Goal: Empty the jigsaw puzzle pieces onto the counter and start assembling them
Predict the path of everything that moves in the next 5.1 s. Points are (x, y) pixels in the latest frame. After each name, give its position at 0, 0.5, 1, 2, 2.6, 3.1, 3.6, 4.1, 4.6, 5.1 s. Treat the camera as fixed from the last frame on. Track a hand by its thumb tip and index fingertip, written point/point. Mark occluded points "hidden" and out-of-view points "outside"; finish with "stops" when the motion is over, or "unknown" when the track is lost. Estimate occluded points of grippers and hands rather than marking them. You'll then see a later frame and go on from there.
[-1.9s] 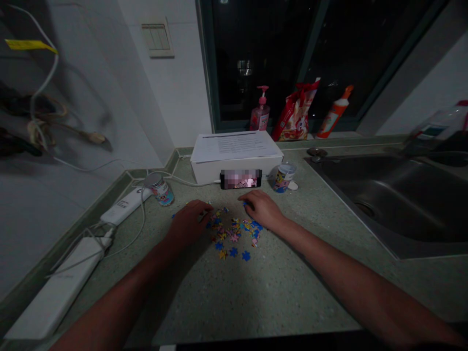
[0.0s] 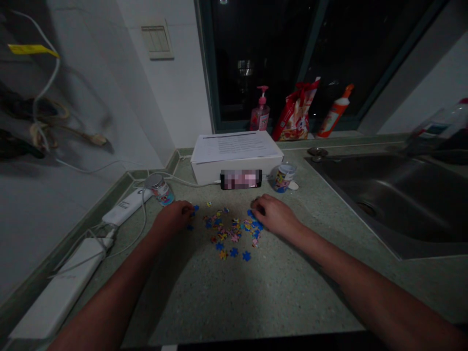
blue puzzle piece: (250, 213) (250, 213) (251, 212) (229, 227) (208, 213) (182, 214) hidden hidden hidden hidden
left hand: (189, 211)/(193, 211) (190, 211)/(193, 211) (193, 201)/(195, 200) (225, 228)/(224, 232) (212, 210)/(210, 216) (181, 213)/(179, 220) (183, 215)/(181, 219) (197, 211)/(197, 212) (202, 213)/(205, 213) (206, 214)/(208, 215)
right hand: (255, 210)/(253, 210) (252, 215)/(250, 213) (252, 215)/(251, 213) (233, 230)/(228, 225) (260, 205)/(257, 205) (259, 217)/(249, 214) (259, 218)/(248, 215) (260, 219)/(251, 216) (263, 222)/(256, 218) (255, 215)/(257, 216)

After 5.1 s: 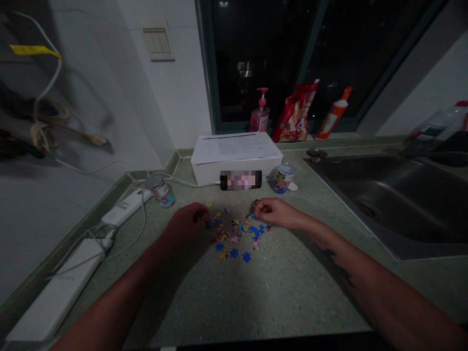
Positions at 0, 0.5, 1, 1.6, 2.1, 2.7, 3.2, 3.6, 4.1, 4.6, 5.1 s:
light blue puzzle piece: (253, 215) (232, 221) (214, 217) (180, 214) (179, 217) hidden hidden hidden hidden hidden hidden
small multicolored puzzle piece: hidden hidden hidden (218, 213) (218, 213) (218, 213) (218, 213) (218, 213) (219, 213) (218, 213) (207, 206)
left hand: (206, 215)/(208, 215) (224, 227)/(224, 225) (214, 219)/(215, 220) (180, 211)/(175, 222) (179, 213)/(175, 221) (185, 207)/(180, 214) (208, 220)/(213, 221) (214, 217)/(219, 212) (216, 216)/(221, 213) (215, 217)/(218, 214) (205, 207)/(206, 206)
right hand: (255, 216)/(257, 217) (234, 221)/(238, 224) (241, 214)/(242, 214) (257, 227)/(255, 226) (251, 227)/(253, 225) (255, 204)/(254, 208) (265, 191)/(266, 200) stops

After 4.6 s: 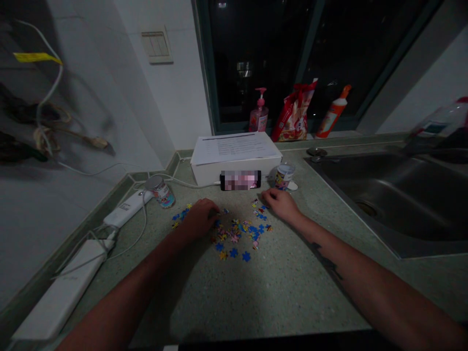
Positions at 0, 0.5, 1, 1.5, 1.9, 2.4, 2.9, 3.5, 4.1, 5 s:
dark multicolored puzzle piece: (226, 211) (226, 211) (226, 211) (226, 211) (226, 211) (226, 211) (226, 212) (225, 212) (221, 210) (184, 207)
small multicolored puzzle piece: (218, 214) (207, 206) (185, 210) hidden hidden hidden hidden hidden hidden hidden
left hand: (215, 217)/(218, 214) (205, 207)/(206, 206) (184, 207)/(187, 208) (185, 208)/(188, 208) (211, 213)/(218, 209) (220, 217)/(226, 210) (223, 218)/(228, 209) (222, 217)/(231, 207) (218, 217)/(227, 208) (182, 206)/(187, 204)

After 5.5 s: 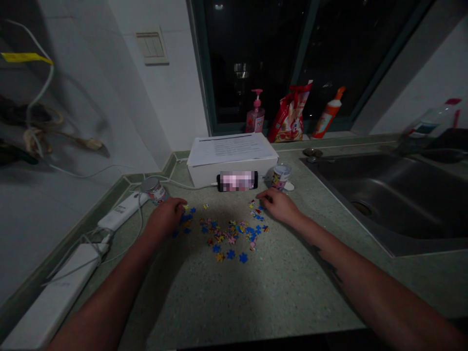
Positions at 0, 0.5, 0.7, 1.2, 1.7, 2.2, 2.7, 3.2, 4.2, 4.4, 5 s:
blue patterned puzzle piece: hidden hidden hidden (258, 212) (258, 211) (257, 210) (229, 232) (205, 210) (182, 212) hidden hidden
left hand: (182, 206)/(187, 204) (197, 210)/(201, 207) (197, 212)/(202, 209) (197, 211)/(201, 209) (198, 211)/(202, 208) (202, 214)/(207, 209) (228, 236)/(227, 236) (202, 212)/(203, 212) (180, 209)/(182, 213) (195, 215)/(198, 216) (205, 228)/(209, 229)
right hand: (264, 199)/(257, 199) (255, 202)/(250, 200) (257, 199)/(253, 200) (259, 212)/(255, 212) (259, 212)/(256, 213) (259, 212)/(254, 213) (230, 234)/(227, 233) (243, 213)/(240, 212) (266, 195)/(261, 194) stops

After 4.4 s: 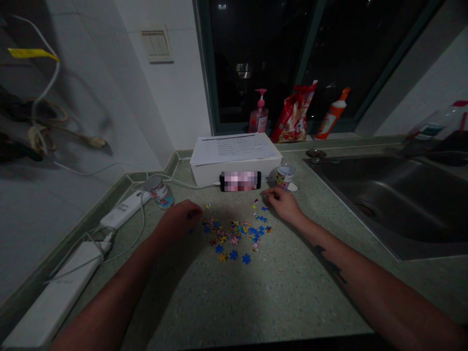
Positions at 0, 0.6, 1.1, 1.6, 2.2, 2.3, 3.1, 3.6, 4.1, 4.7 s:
blue patterned puzzle piece: hidden hidden hidden hidden hidden hidden (247, 231) (245, 233) (232, 236) (188, 204)
left hand: (198, 214)/(200, 215) (208, 228)/(211, 229) (198, 220)/(202, 221) (222, 233)/(231, 226) (233, 251)/(239, 240) (233, 253)/(239, 243) (222, 232)/(231, 223) (227, 235)/(232, 232) (231, 238)/(231, 240) (188, 203)/(188, 206)
right hand: (268, 196)/(263, 195) (268, 197)/(263, 196) (268, 197)/(262, 196) (268, 197)/(263, 196) (267, 198)/(262, 196) (265, 198)/(261, 197) (248, 233)/(245, 230) (246, 234)/(245, 236) (236, 239)/(235, 238) (246, 218)/(241, 216)

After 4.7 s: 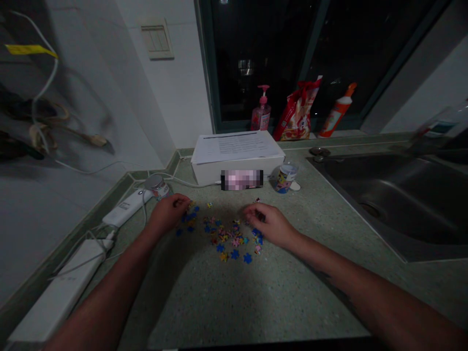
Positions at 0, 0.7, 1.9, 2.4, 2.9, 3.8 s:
blue patterned puzzle piece: (189, 203) (182, 212) hidden hidden hidden hidden
left hand: (189, 202)/(189, 205) (184, 211)/(177, 221) (186, 205)/(182, 211) (203, 213)/(203, 214) (207, 216)/(209, 217) (216, 223)/(217, 224)
right hand: (248, 217)/(242, 215) (256, 211)/(252, 212) (256, 226)/(256, 225) (256, 231)/(256, 229) (258, 234)/(255, 231) (255, 231)/(249, 231)

